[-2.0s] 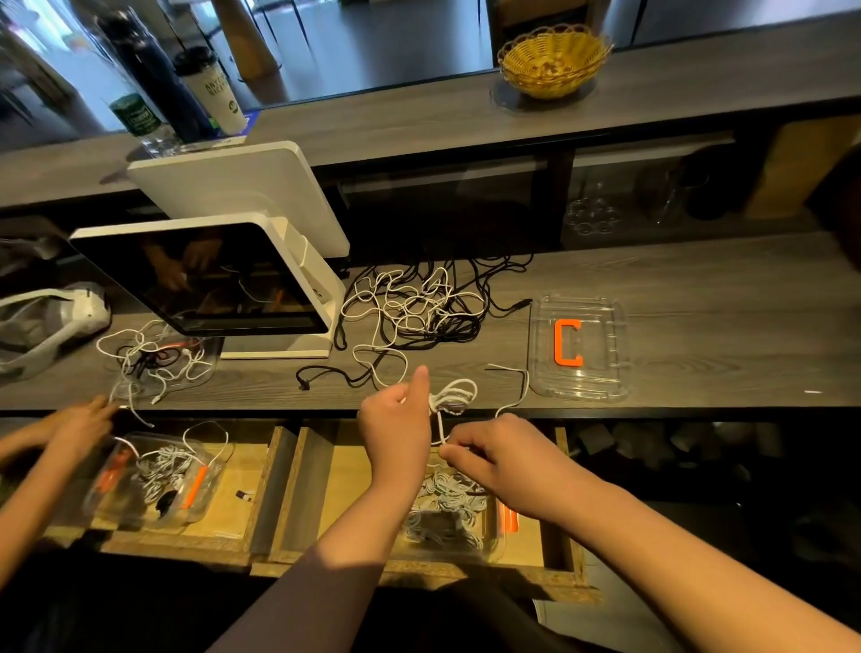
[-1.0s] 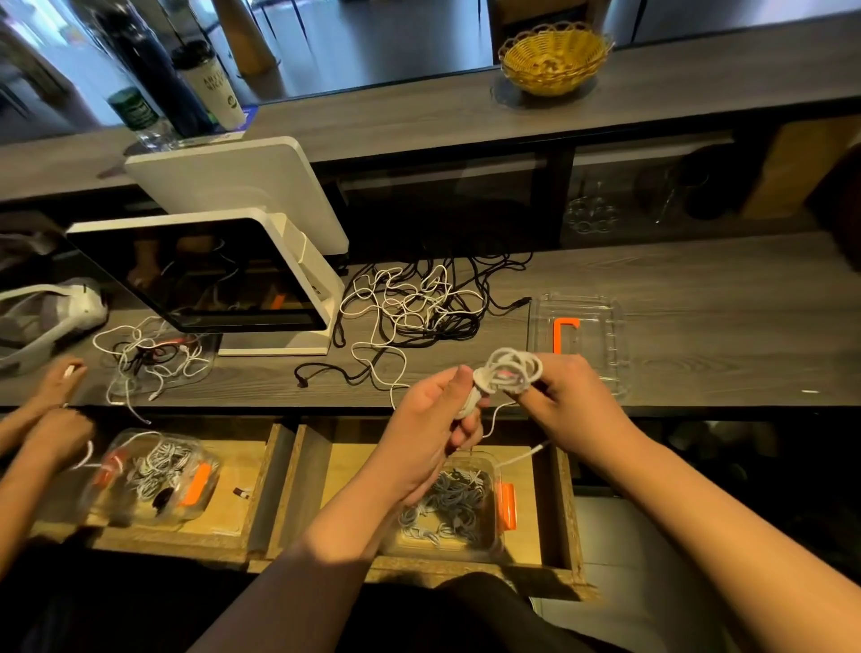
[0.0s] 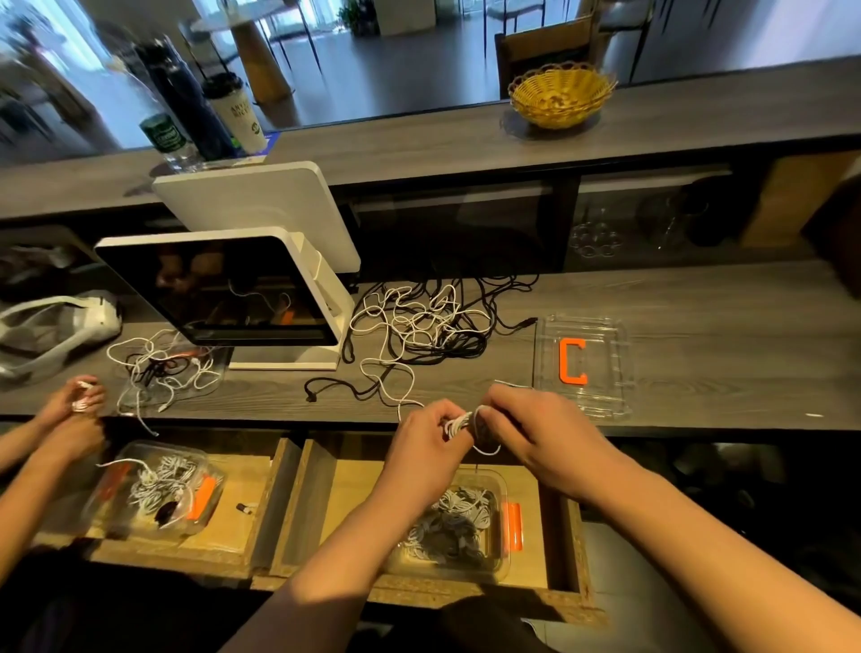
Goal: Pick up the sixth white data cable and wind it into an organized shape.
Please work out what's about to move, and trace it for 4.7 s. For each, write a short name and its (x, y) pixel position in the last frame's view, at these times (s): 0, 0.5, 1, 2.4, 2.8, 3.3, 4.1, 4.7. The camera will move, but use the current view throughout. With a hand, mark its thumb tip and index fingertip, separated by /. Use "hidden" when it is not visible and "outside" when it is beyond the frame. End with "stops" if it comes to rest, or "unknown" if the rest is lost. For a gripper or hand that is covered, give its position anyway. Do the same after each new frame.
white data cable: (464, 424) (510, 419) (472, 407) (524, 428) (507, 424) (475, 430) (444, 417) (439, 412)
left hand: (474, 427)/(474, 429) (493, 430)/(497, 421) (465, 411)/(467, 414) (505, 432)/(519, 424) (493, 410)/(513, 410) (475, 434)/(483, 435) (436, 407)/(435, 398) (424, 416)/(425, 401)
right hand: (477, 410)/(480, 421) (511, 406)/(502, 408) (486, 425)/(475, 436) (515, 389)/(523, 427) (505, 388)/(505, 422) (473, 394)/(466, 402) (443, 396)/(445, 419) (431, 405)/(439, 393)

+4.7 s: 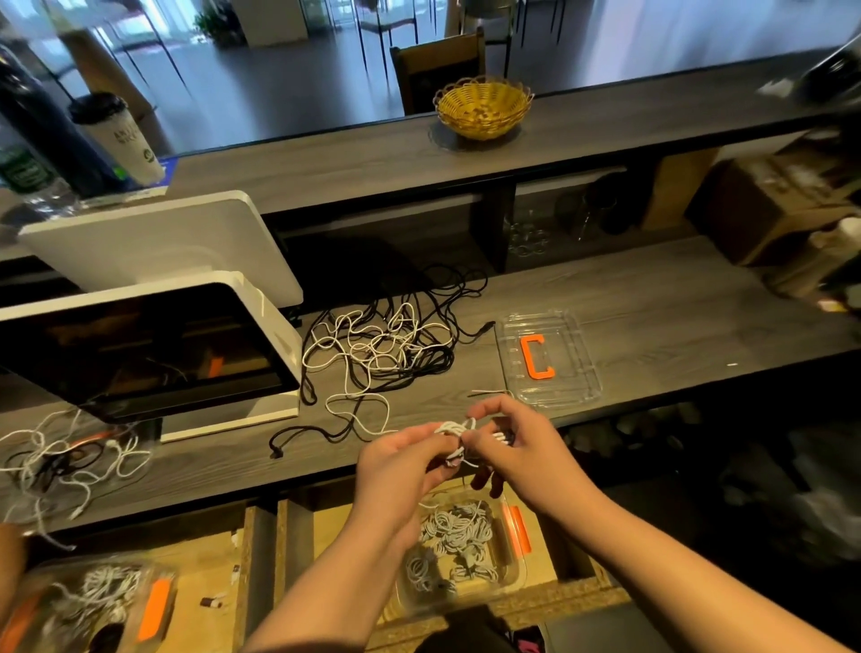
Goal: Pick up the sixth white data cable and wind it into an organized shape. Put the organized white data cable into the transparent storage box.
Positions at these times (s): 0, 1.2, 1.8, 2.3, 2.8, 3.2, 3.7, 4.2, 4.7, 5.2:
white data cable: (464, 438) (489, 431) (483, 402) (483, 422) (469, 476) (471, 509) (460, 519) (460, 519) hidden hidden
white data cable: (352, 416) (352, 416) (352, 416) (352, 416) (352, 416) (352, 416) (352, 416) (413, 418) (438, 393) (497, 425)
left hand: (456, 446)/(451, 430) (475, 423)/(481, 446) (446, 396)/(439, 422) (438, 404)/(443, 431) (470, 483)/(466, 477) (477, 507)/(466, 505) (436, 501)/(428, 480) (430, 458)/(433, 456) (440, 414)/(444, 410) (466, 424)/(468, 458)
right hand: (464, 434)/(468, 419) (478, 424)/(479, 417) (496, 383)/(482, 398) (497, 404)/(487, 419) (483, 475)/(478, 471) (481, 513)/(489, 503) (464, 475)/(462, 450) (460, 473)/(450, 463) (453, 391)/(438, 403) (532, 378)/(513, 385)

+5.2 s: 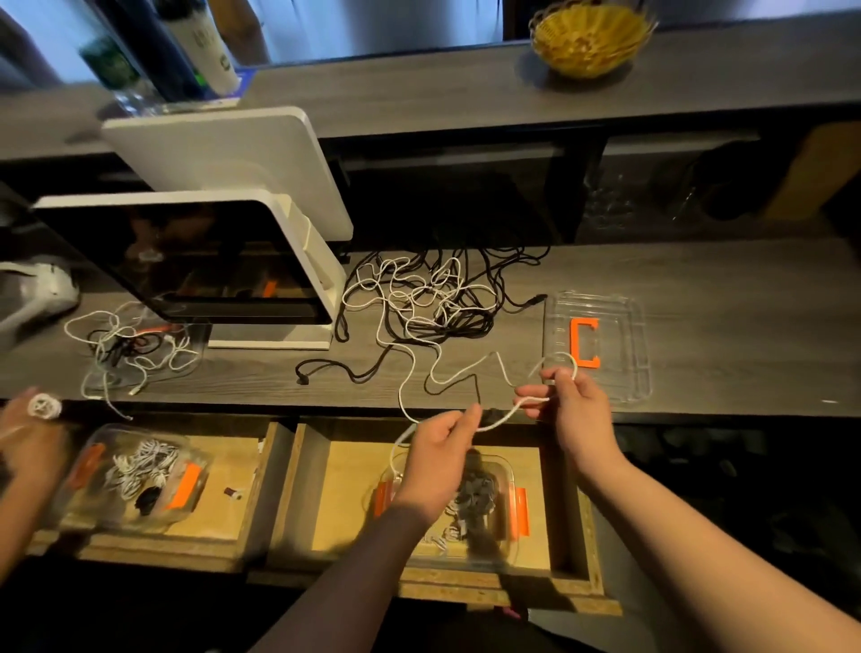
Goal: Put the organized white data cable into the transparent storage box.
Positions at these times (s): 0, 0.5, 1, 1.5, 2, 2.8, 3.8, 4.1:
white data cable: (503, 417) (523, 468) (515, 474) (495, 506) (472, 515) (519, 527) (528, 498) (498, 508)
left hand: (476, 405)/(469, 442) (492, 405)/(484, 450) (465, 383)/(467, 433) (453, 391)/(468, 413) (474, 399)/(468, 407) (473, 401)/(513, 424) (487, 430)/(516, 455) (431, 411)/(476, 400)
right hand: (563, 370)/(540, 373) (532, 413)/(538, 385) (511, 441)/(503, 475) (488, 470)/(484, 516) (468, 489)/(467, 532) (478, 489)/(475, 513) (523, 454)/(521, 467) (515, 466)/(512, 492)

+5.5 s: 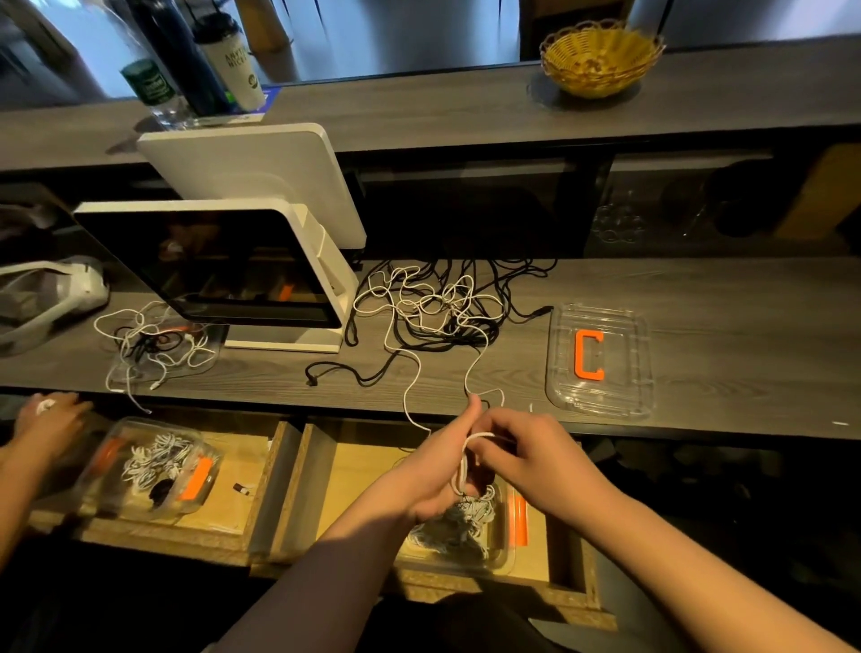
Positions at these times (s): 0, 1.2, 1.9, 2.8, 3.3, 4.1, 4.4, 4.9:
white data cable: (470, 455) (455, 447) (430, 430) (453, 434) (425, 392) (396, 358) (389, 362) (417, 415)
left hand: (482, 395)/(521, 437) (431, 400)/(478, 396) (392, 383)/(435, 370) (468, 348)/(516, 433) (442, 353)/(467, 371) (376, 310)/(421, 299) (369, 314)/(416, 308) (438, 314)/(480, 353)
right hand: (470, 442)/(470, 446) (534, 449)/(547, 484) (460, 529)/(476, 558) (451, 395)/(492, 388) (471, 362)/(481, 381) (448, 397)/(445, 426) (429, 431)/(426, 460) (414, 421)/(411, 448)

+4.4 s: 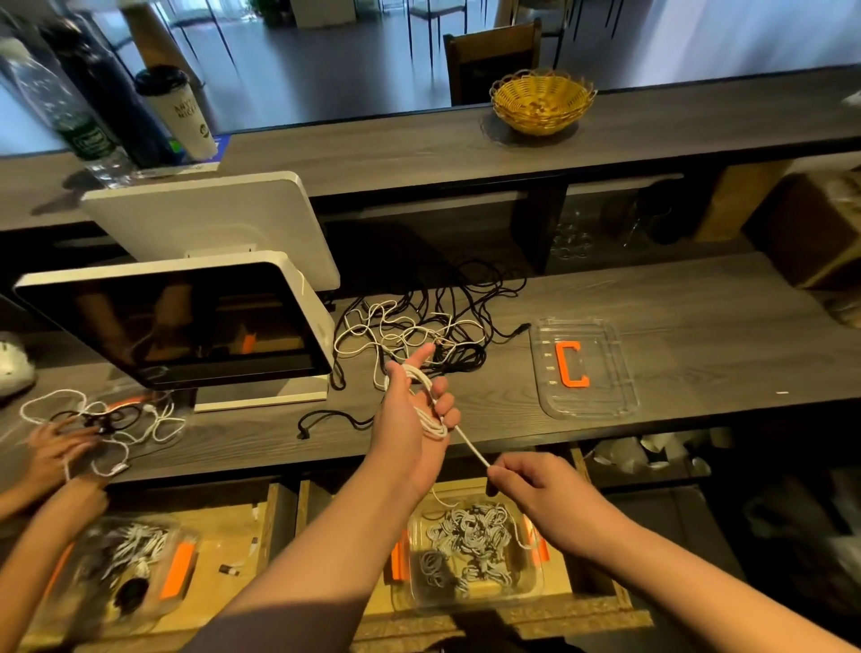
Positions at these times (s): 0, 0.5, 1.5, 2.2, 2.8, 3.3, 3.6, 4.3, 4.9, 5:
white data cable: (426, 404) (474, 454) (524, 481) (480, 434) (436, 421) (492, 474) (522, 467) (514, 429) (533, 434) (529, 444)
left hand: (397, 358)/(439, 345) (477, 350)/(513, 381) (552, 460)/(549, 491) (455, 389)/(501, 381) (438, 375)/(459, 365) (492, 405)/(545, 451) (563, 457)/(549, 497) (494, 372)/(544, 367) (500, 378)/(524, 382) (509, 384)/(518, 401)
right hand: (483, 467)/(485, 497) (478, 461)/(480, 488) (547, 425)/(541, 427) (538, 454)/(520, 466) (495, 488)/(495, 508) (498, 440)/(497, 435) (523, 439)/(532, 434) (539, 440)/(518, 460) (532, 463)/(532, 469) (536, 469)/(536, 474)

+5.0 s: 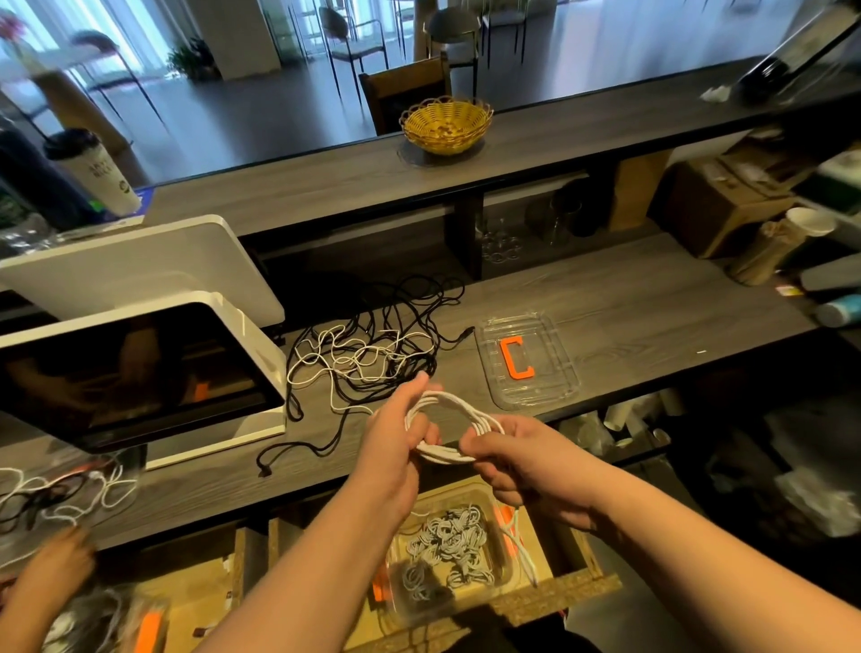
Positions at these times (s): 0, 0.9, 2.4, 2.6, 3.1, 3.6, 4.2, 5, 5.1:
white data cable: (453, 425) (444, 438) (476, 470) (472, 452) (431, 400) (427, 417) (447, 452) (413, 410) (418, 409)
left hand: (428, 375)/(444, 390) (427, 380)/(427, 427) (464, 408)/(453, 471) (451, 409)/(458, 455) (415, 405)/(431, 416) (417, 413)/(424, 424) (433, 452)/(437, 461) (400, 412)/(410, 419) (405, 412)/(414, 420)
right hand: (461, 446)/(461, 451) (460, 420)/(451, 434) (476, 412)/(477, 428) (475, 418)/(475, 436) (453, 440)/(455, 463) (435, 455)/(447, 474) (451, 418)/(456, 421) (448, 441)/(429, 440) (450, 441)/(430, 426)

